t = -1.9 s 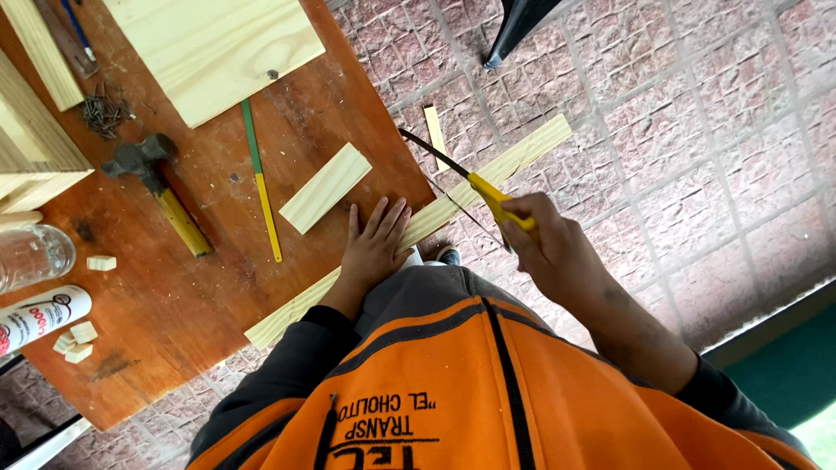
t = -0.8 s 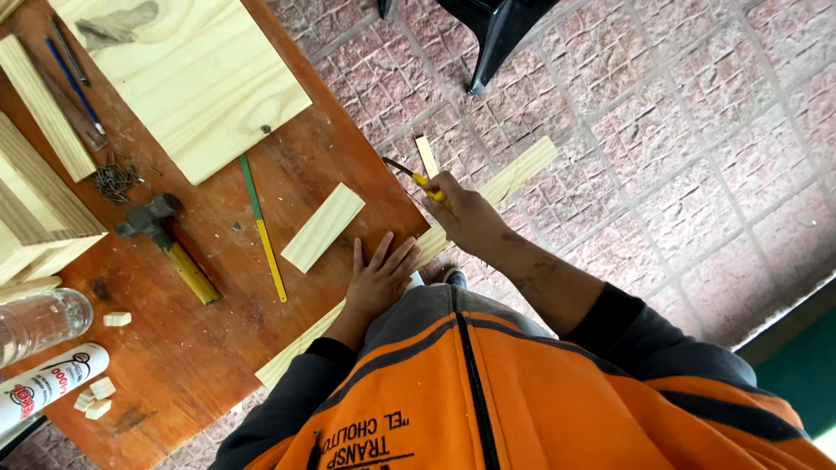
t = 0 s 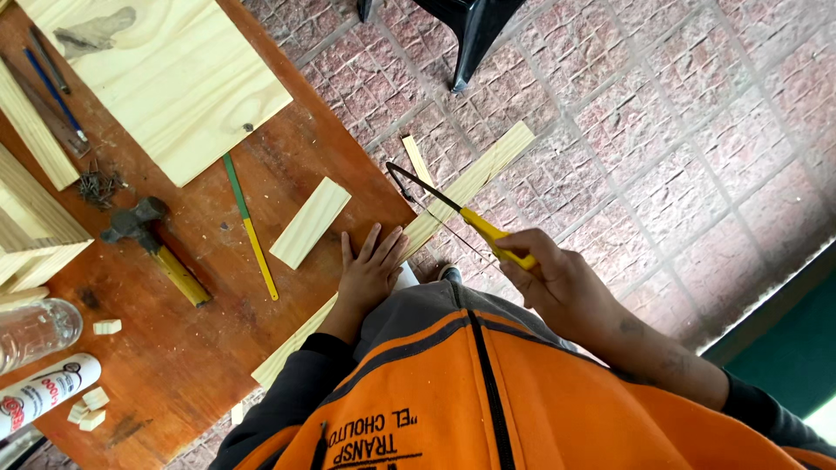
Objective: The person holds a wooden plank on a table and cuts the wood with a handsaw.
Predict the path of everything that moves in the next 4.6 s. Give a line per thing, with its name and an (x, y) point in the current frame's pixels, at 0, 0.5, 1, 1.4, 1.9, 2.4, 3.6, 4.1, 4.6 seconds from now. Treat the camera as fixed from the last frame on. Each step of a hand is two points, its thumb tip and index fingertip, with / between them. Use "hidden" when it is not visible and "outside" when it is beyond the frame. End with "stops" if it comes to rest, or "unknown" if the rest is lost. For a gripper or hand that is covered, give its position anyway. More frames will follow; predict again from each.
hacksaw with yellow handle: (464, 215) (404, 167) (406, 173) (436, 190) (452, 222) (432, 208) (403, 167) (430, 197) (420, 189)
right hand: (508, 263)/(500, 244) (430, 210)/(427, 194) (430, 221)/(427, 201) (477, 231)/(472, 216) (503, 274)/(496, 251) (467, 260)/(466, 244) (421, 199)/(426, 177) (463, 266)/(465, 262) (454, 246)/(456, 245)

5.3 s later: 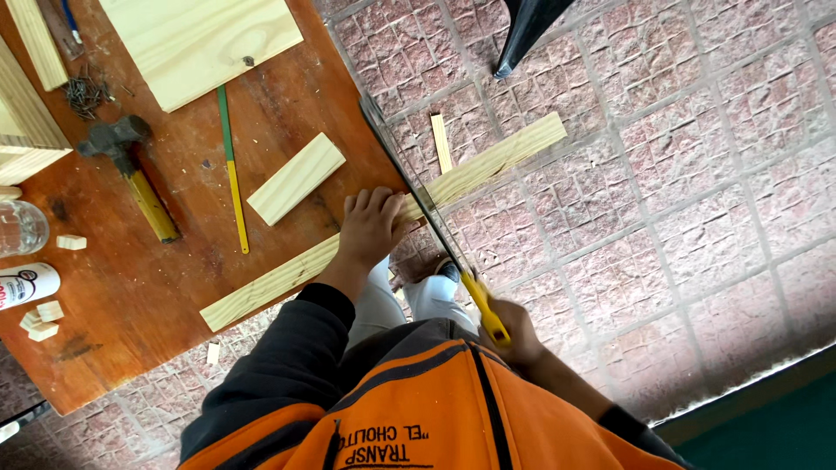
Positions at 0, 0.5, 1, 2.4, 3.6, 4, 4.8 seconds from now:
hacksaw with yellow handle: (447, 245) (449, 206) (456, 221) (451, 207) (451, 214) (454, 213) (416, 156)
right hand: (477, 321)/(483, 321) (474, 286)/(479, 300) (479, 294)/(486, 310) (468, 292)/(476, 305) (476, 296)/(481, 309) (485, 289)/(490, 307) (446, 227)/(453, 238)

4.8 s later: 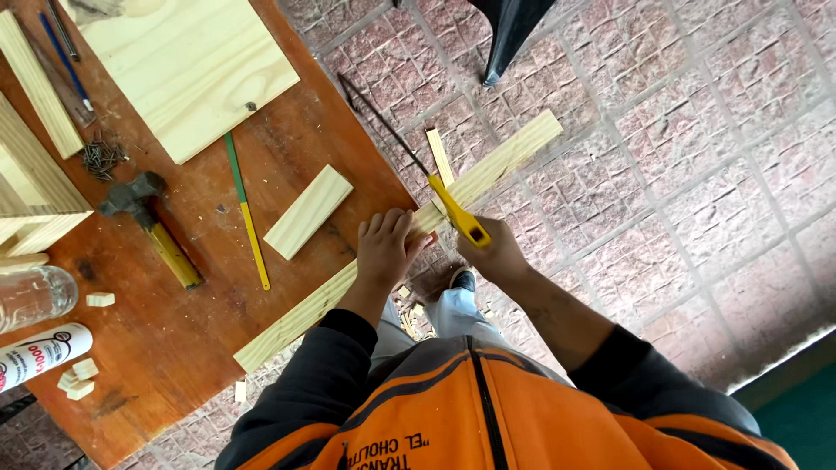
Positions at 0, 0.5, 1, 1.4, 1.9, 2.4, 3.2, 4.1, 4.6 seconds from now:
hacksaw with yellow handle: (423, 172) (456, 234) (448, 215) (453, 216) (476, 229) (418, 158) (437, 189) (412, 150) (450, 201)
right hand: (461, 238)/(468, 247) (493, 311)/(501, 313) (489, 299)/(495, 303) (488, 299)/(498, 277) (521, 315)/(530, 284) (440, 203)/(440, 186) (479, 248)/(474, 227) (438, 187)/(436, 172) (490, 267)/(484, 244)

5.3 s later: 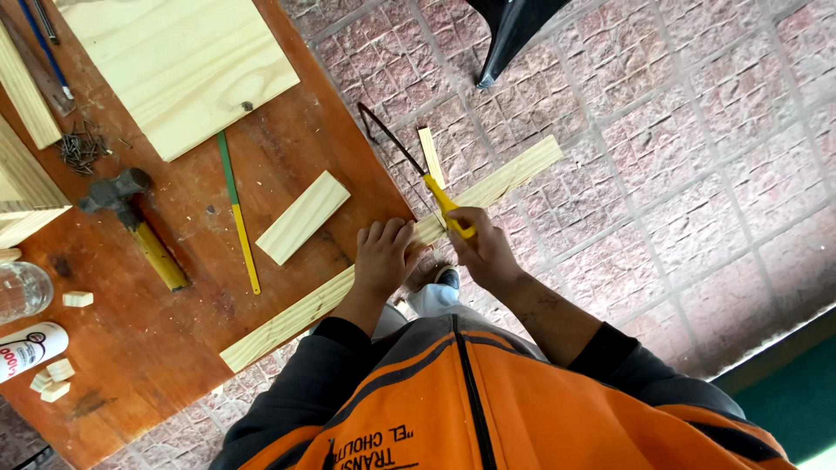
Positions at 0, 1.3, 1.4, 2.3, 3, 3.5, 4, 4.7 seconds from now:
hacksaw with yellow handle: (422, 175) (428, 181) (436, 197) (439, 187) (447, 202) (494, 248) (497, 233) (516, 252)
long narrow wooden plank: (396, 251) (397, 252) (399, 251) (398, 250) (396, 256) (340, 293) (343, 274) (343, 283)
left hand: (423, 251)/(412, 225) (425, 254)/(414, 228) (424, 253)/(413, 227) (414, 249)/(409, 225) (423, 257)/(417, 228) (427, 248)/(412, 225) (435, 239)/(419, 208) (374, 317)/(365, 328)
right hand: (455, 231)/(456, 214) (456, 246)/(453, 220) (471, 268)/(468, 240) (472, 260)/(475, 227) (477, 285)/(487, 256) (518, 312)/(519, 285) (529, 300)/(531, 273) (547, 293)/(551, 280)

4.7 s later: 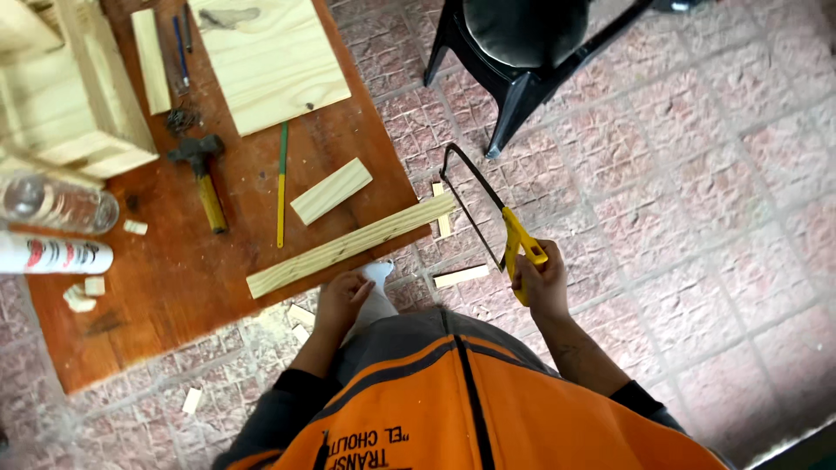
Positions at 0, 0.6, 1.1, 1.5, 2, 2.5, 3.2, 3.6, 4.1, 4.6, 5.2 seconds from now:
hacksaw with yellow handle: (496, 219) (516, 253) (514, 247) (513, 221) (542, 205) (496, 197) (479, 202) (455, 211) (448, 214) (447, 197) (417, 159)
long narrow wooden plank: (353, 244) (353, 244) (355, 245) (369, 239) (410, 221) (438, 204) stops
left hand: (373, 279)/(364, 291) (340, 267)/(336, 262) (326, 279)/(315, 251) (336, 275)/(329, 252) (372, 250)/(370, 226) (398, 234)/(395, 206) (372, 217)/(372, 203) (388, 215)/(390, 194) (406, 216)/(398, 186) (413, 230)/(410, 202) (411, 227)/(411, 202)
right hand: (520, 255)/(524, 247) (538, 277)/(541, 278) (533, 275)/(534, 279) (535, 259)/(537, 261) (558, 258)/(562, 257) (528, 255)/(531, 252) (507, 263)/(508, 255) (489, 273)/(493, 271) (477, 276)/(482, 277) (473, 256)/(474, 260) (437, 212)/(440, 215)

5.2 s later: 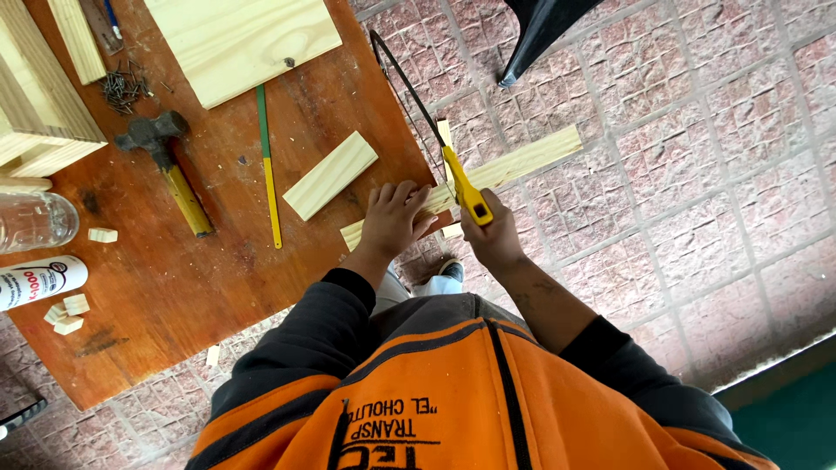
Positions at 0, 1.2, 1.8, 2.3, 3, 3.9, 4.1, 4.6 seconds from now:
hacksaw with yellow handle: (438, 144) (476, 233) (469, 210) (463, 191) (461, 177) (468, 199) (476, 228) (455, 172)
right hand: (464, 211)/(468, 215) (503, 314)/(500, 322) (485, 276)/(484, 288) (475, 251)/(472, 266) (473, 241)/(470, 255) (486, 276)/(485, 292) (495, 307)/(492, 320) (468, 242)/(468, 260)

